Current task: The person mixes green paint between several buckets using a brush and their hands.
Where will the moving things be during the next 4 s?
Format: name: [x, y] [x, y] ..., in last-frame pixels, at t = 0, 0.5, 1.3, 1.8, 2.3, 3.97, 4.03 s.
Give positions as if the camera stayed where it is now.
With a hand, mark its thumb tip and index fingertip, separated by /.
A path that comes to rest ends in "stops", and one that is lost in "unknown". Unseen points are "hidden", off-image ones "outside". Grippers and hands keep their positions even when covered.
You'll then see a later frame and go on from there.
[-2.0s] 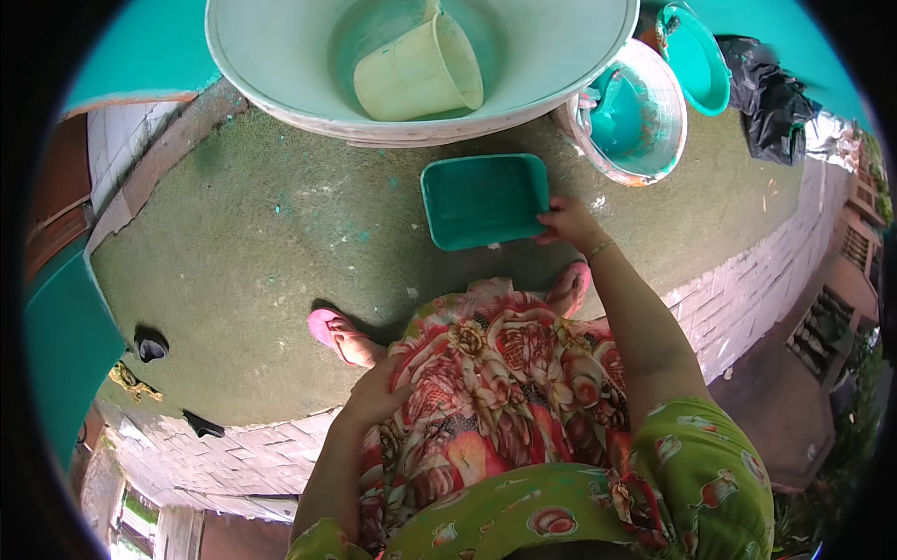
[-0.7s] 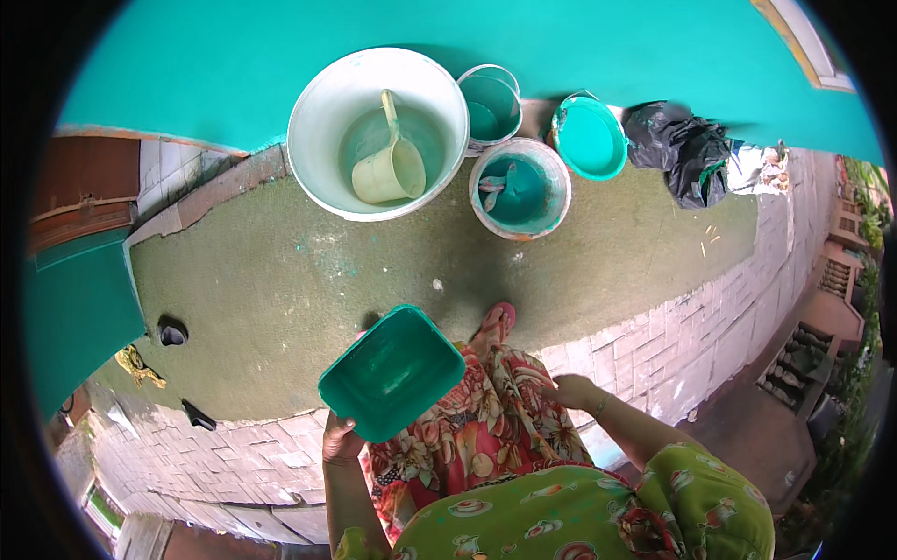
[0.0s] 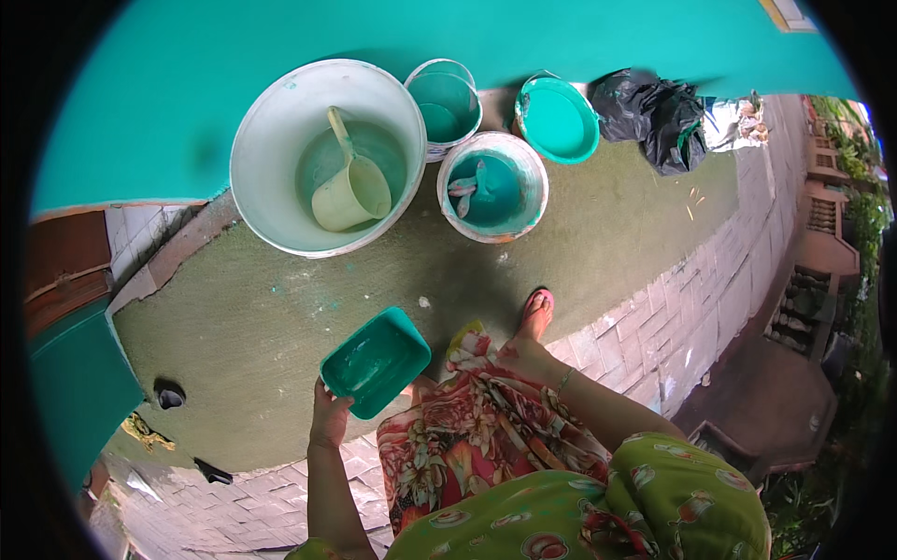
green rectangular plastic tub: [376, 363] [402, 295] [406, 267] [387, 251] [378, 262] [381, 251] [381, 251]
paint-stained white bucket holding brushes: [492, 188] [492, 188] [487, 189] [499, 192] [498, 205] [491, 214] [491, 214]
left hand: [352, 399]/[334, 367] [372, 331]/[366, 307] [369, 286]/[371, 267] [349, 269]/[349, 253] [342, 285]/[342, 268] [314, 323]/[290, 309] [315, 328]/[290, 314]
right hand: [498, 361]/[503, 360] [566, 197]/[556, 209] [543, 187]/[539, 178] [548, 174]/[540, 162] [545, 183]/[534, 174] [617, 118]/[625, 122] [621, 117]/[640, 118]

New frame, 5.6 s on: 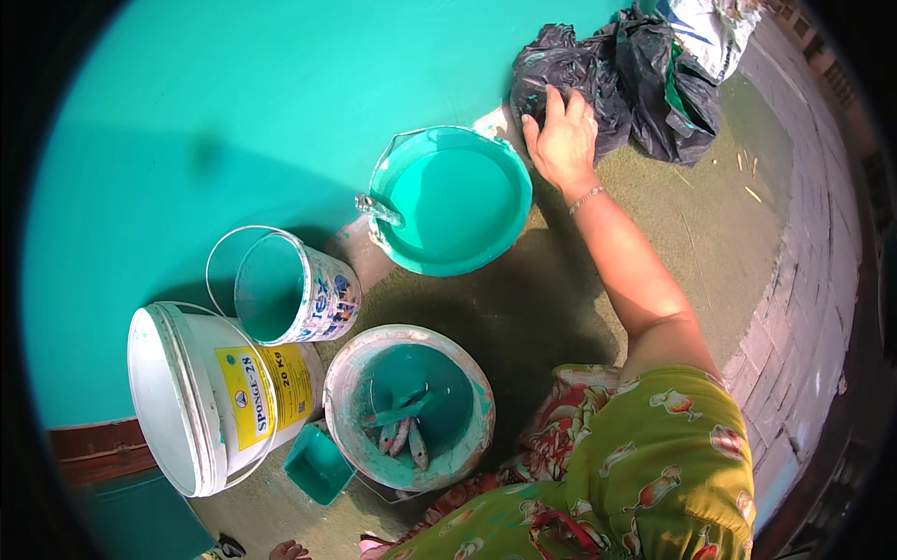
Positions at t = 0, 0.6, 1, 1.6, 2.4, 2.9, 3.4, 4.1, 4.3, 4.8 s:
paint-covered scraper: [385, 213] [385, 213] [385, 213] [386, 213] [453, 153] [457, 198] [458, 204] [473, 207] [438, 194] [475, 198]
left hand: [299, 546]/[297, 542] [296, 545]/[289, 536] [295, 539]/[285, 523] [289, 554]/[277, 536] [290, 547]/[279, 529] [295, 543]/[283, 524] [341, 499]/[347, 479] [382, 460]/[375, 436] [378, 459]/[373, 431] [369, 458]/[371, 431]
right hand: [529, 119]/[555, 91] [464, 127]/[479, 111] [357, 264]/[347, 236] [369, 205]/[378, 182] [458, 107]/[480, 98] [459, 187]/[487, 181] [449, 189]/[469, 182] [462, 191]/[483, 181] [429, 185]/[450, 178] [468, 189]/[486, 179]

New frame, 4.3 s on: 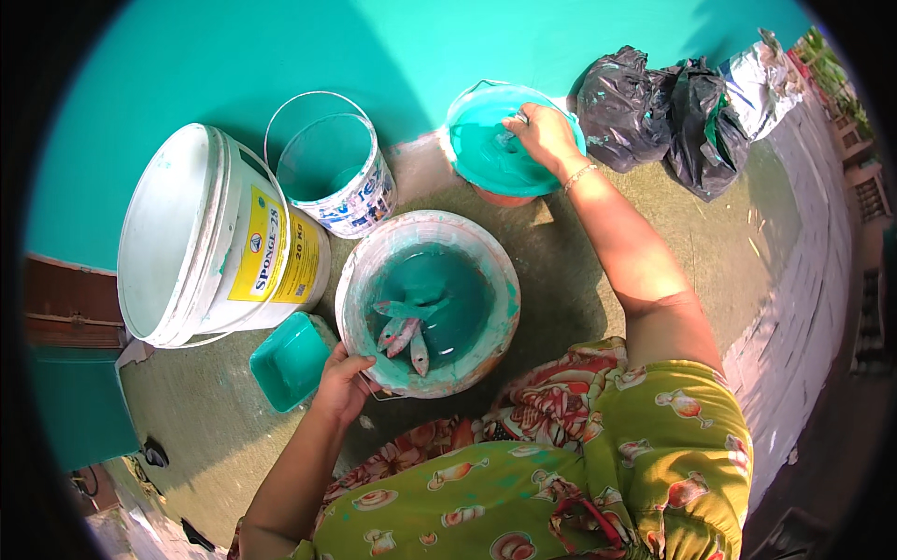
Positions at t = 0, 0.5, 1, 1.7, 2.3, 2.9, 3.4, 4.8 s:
paint-stained white bucket holding brushes: [428, 304] [426, 306] [430, 303] [581, 274] [616, 244] [605, 255] stops
bucket full of green paint: [513, 141] [513, 141] [513, 141] [513, 141] [513, 141] [511, 152] [461, 222] [393, 324]
paint-covered scraper: [512, 132] [537, 147] [539, 132] [544, 113] [545, 113] [538, 119] [516, 185] [450, 316]
left hand: [371, 360]/[370, 333] [362, 357]/[366, 335] [366, 367]/[365, 336] [515, 309]/[519, 288] [559, 230]/[552, 236] [433, 157]/[471, 166] [349, 230]/[412, 244] [310, 339]/[308, 322]
right hand: [506, 122]/[522, 126] [535, 138]/[549, 139] [539, 127]/[553, 128] [544, 95]/[561, 89] [546, 96]/[557, 99] [536, 100]/[547, 106] [508, 163]/[517, 173] [433, 320]/[456, 305]

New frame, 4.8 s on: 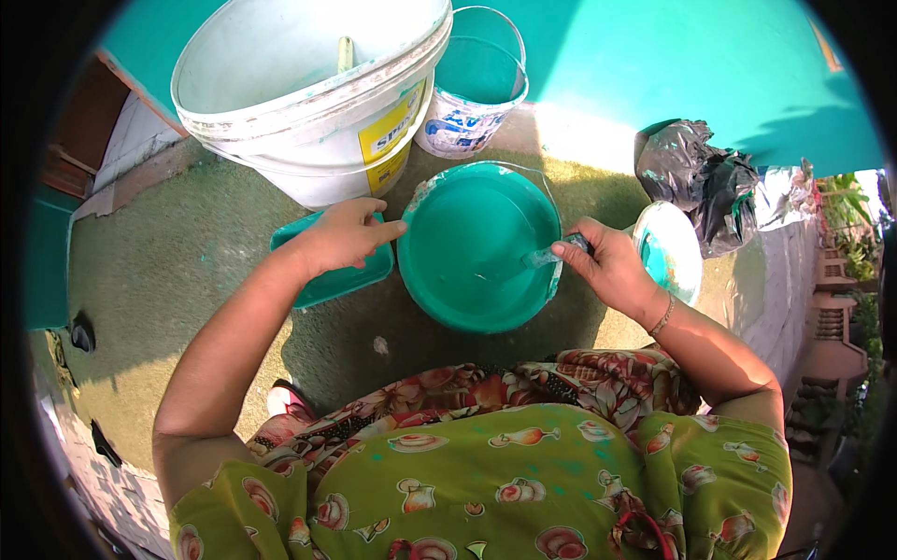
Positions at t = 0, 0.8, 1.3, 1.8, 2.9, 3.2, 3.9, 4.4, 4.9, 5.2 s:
small white bucket with blue lettering: [469, 92] [469, 92] [469, 92] [469, 92] [469, 92] [469, 92] [484, 91] [591, 108] [658, 107] [676, 111]
paint-covered scraper: [537, 259] [593, 215] [600, 216] [592, 219] [530, 215] [532, 213] [541, 208] stops
left hand: [403, 227]/[382, 213] [266, 266]/[264, 259] [271, 268]/[272, 260] [276, 258]/[276, 255] [270, 273]/[271, 270] [269, 274]/[271, 270] [258, 287]/[259, 280] [265, 280]/[265, 271] [275, 279]/[275, 258] [286, 250]/[288, 219]
right hand: [560, 251]/[574, 248] [653, 237]/[665, 222] [669, 242]/[680, 228] [653, 239]/[660, 229] [535, 205]/[553, 201] [535, 199]/[559, 183] [527, 99]/[521, 103] [644, 127]/[644, 103] [709, 148]/[707, 121] [739, 149]/[724, 117]

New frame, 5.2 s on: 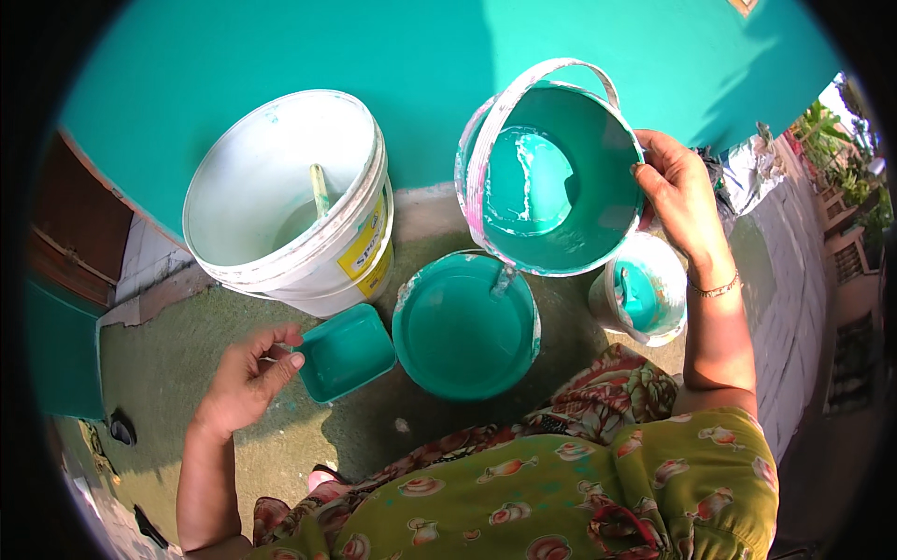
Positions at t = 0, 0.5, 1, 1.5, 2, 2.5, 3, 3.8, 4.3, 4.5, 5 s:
paint-stained white bucket holding brushes: [641, 288] [641, 288] [641, 288] [641, 288] [627, 284] [701, 261] [728, 213] [707, 238] [642, 289] [634, 302] [643, 295]
small white bucket with blue lettering: [551, 178] [374, 342] [303, 390] [304, 309] [393, 194] [592, 185] [628, 245] [605, 241] [607, 177] [632, 195] [627, 183]
left hand: [298, 362]/[296, 337] [232, 390]/[274, 308] [185, 383]/[197, 343] [165, 294]/[180, 243] [280, 155]/[290, 155] [541, 183]/[522, 170] [587, 245]/[572, 230] [558, 245]/[542, 232] [542, 174]/[525, 162] [576, 194]/[554, 170] [570, 171]/[555, 153]
right hand: [641, 170]/[621, 145] [488, 224]/[470, 219] [375, 298]/[370, 290] [711, 251]/[718, 280] [661, 309]/[660, 301] [746, 272]/[746, 261] [781, 212]/[780, 209] [745, 269]/[741, 269] [676, 315]/[674, 310] [664, 323]/[661, 320] [670, 186]/[652, 190]

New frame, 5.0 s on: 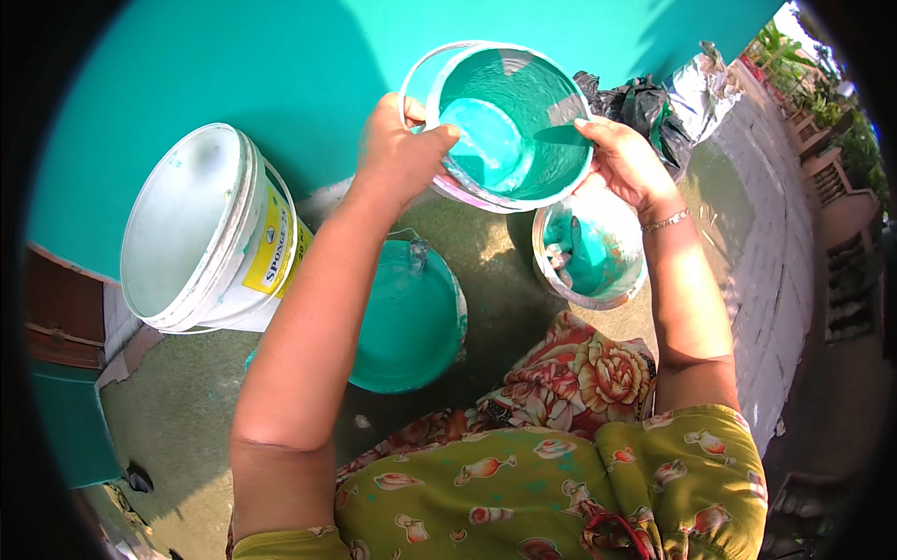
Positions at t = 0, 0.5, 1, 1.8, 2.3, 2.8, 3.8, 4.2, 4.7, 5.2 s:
small white bucket with blue lettering: [507, 127] [495, 158] [494, 174] [501, 161] [483, 139] [444, 184] [438, 189] [458, 191] [479, 210] [478, 213]
paint-covered scraper: [418, 256] [418, 256] [418, 256] [418, 256] [418, 256] [413, 254] [471, 287] [484, 282] [483, 197] [478, 196]
left hand: [444, 133]/[425, 117] [443, 159]/[423, 147] [443, 174]/[422, 165] [451, 155]/[431, 147] [432, 145]/[414, 138] [411, 193]/[396, 188] [411, 195]/[394, 188] [427, 203]/[411, 190] [457, 233]/[456, 192] [458, 231]/[457, 199]
right hand: [582, 121]/[565, 129] [557, 156]/[543, 166] [556, 167]/[545, 175] [567, 154]/[553, 165] [548, 128]/[537, 141] [437, 276]/[429, 261] [501, 287]/[503, 278] [507, 286]/[512, 285] [496, 198]/[494, 189] [490, 203]/[488, 195]

